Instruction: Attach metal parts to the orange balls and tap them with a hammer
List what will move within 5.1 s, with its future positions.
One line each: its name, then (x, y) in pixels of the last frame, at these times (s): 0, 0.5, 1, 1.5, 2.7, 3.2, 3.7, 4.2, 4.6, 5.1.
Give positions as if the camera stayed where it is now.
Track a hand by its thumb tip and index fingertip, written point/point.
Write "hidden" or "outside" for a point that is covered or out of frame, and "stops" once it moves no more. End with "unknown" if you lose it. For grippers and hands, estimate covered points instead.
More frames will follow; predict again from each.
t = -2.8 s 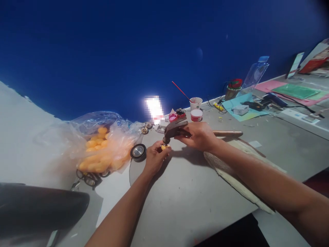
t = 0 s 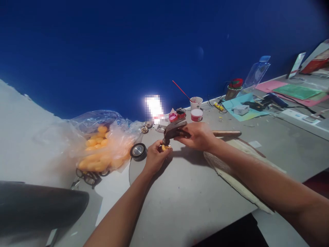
claw hammer with wooden handle: (196, 130) (196, 131) (197, 132) (196, 130) (197, 131) (198, 131) (199, 130) (207, 129) (207, 132) (207, 133)
left hand: (173, 149)/(169, 147) (172, 149)/(169, 146) (173, 149)/(170, 143) (173, 149)/(170, 144) (173, 150)/(171, 147) (172, 149)/(171, 147) (171, 148)/(170, 142) (167, 146)/(170, 144) (166, 143)/(169, 145) (170, 145)/(167, 143)
right hand: (175, 137)/(179, 135) (175, 137)/(179, 135) (175, 137)/(180, 136) (175, 136)/(180, 134) (175, 138)/(179, 136) (175, 138)/(180, 136) (177, 133)/(182, 131) (184, 133)/(186, 131) (185, 135)/(186, 132) (184, 137)/(187, 132)

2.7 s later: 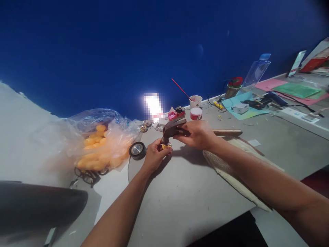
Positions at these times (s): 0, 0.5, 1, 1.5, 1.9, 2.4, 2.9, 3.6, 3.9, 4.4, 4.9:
claw hammer with wooden handle: (196, 130) (197, 130) (198, 129) (206, 128) (206, 131) stops
orange ball with metal ornament: (165, 145) (165, 146) (164, 145) (164, 147) (163, 148) (160, 146) (159, 146) (157, 142) stops
left hand: (172, 149)/(170, 146) (171, 148)/(170, 146) (170, 147)/(168, 141) (166, 145)/(169, 143) (165, 142)/(168, 144) (169, 144)/(166, 142) (169, 145)/(165, 145) (164, 141)/(161, 138) stops
right hand: (174, 137)/(178, 134) (174, 137)/(179, 135) (176, 131)/(181, 130) (183, 132)/(185, 130) (184, 134)/(185, 131) (183, 135)/(186, 131) (184, 132)/(185, 130) (163, 126)/(163, 125) (163, 128)/(162, 125) (161, 128)/(161, 126) (159, 126)/(161, 125)

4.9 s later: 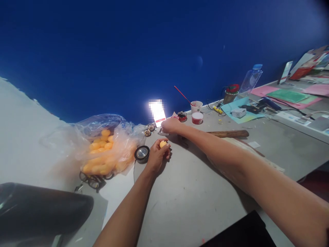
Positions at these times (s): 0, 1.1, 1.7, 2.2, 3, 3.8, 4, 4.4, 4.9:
orange ball with metal ornament: (163, 144) (167, 143) (167, 144) (164, 146) (165, 149) (168, 146) (169, 146) (169, 144) (171, 144)
small metal pin: hidden (179, 145) (179, 143) (179, 142) (173, 151) (173, 148) (174, 145) (175, 142) (177, 140)
left hand: (172, 144)/(168, 140) (172, 145)/(168, 137) (166, 142)/(167, 138) (163, 141)/(165, 139) (162, 139)/(168, 144) (176, 151)/(172, 142) (172, 153)/(171, 140) (171, 147)/(170, 137) (175, 147)/(170, 141)
right hand: (163, 130)/(164, 129) (178, 146)/(179, 146) (180, 142)/(179, 144) (180, 143)/(179, 144) (174, 153)/(173, 154) (174, 152)/(175, 151) (175, 147)/(176, 147) (176, 144)/(177, 144) (176, 141)/(178, 142)

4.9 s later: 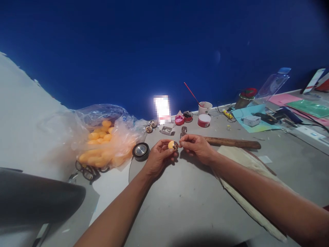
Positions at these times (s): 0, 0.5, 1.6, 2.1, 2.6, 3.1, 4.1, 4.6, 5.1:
right hand: (179, 144)/(180, 144) (177, 145)/(179, 147) (176, 149)/(178, 149) (176, 149)/(178, 149) (177, 150)/(178, 150) (177, 148)/(180, 148) (177, 150)/(179, 149) stops

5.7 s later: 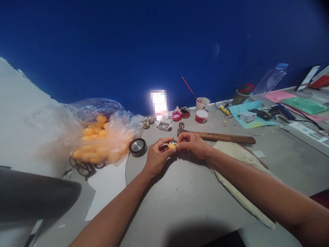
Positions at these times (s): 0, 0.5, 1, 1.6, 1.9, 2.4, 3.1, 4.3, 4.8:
claw hammer with wooden handle: (210, 137) (210, 137) (210, 137) (211, 137) (210, 137) (206, 134) (203, 136) (204, 138) (203, 135)
orange ball with metal ornament: (172, 145) (172, 144) (172, 146) (167, 143) stops
left hand: (178, 149)/(174, 140) (177, 147)/(174, 137) (173, 142)/(175, 139) (170, 142)/(169, 137) (165, 139)/(166, 135) (169, 146)/(167, 136) (171, 147)/(166, 141) (172, 148)/(170, 139) (172, 149)/(166, 133)
right hand: (175, 147)/(179, 145) (174, 146)/(178, 144) (171, 148)/(178, 147) (190, 137)/(188, 132) (188, 136)/(190, 133) (185, 132)/(187, 129) (183, 137)/(183, 135) (183, 138)/(185, 136) (184, 136)/(188, 136)

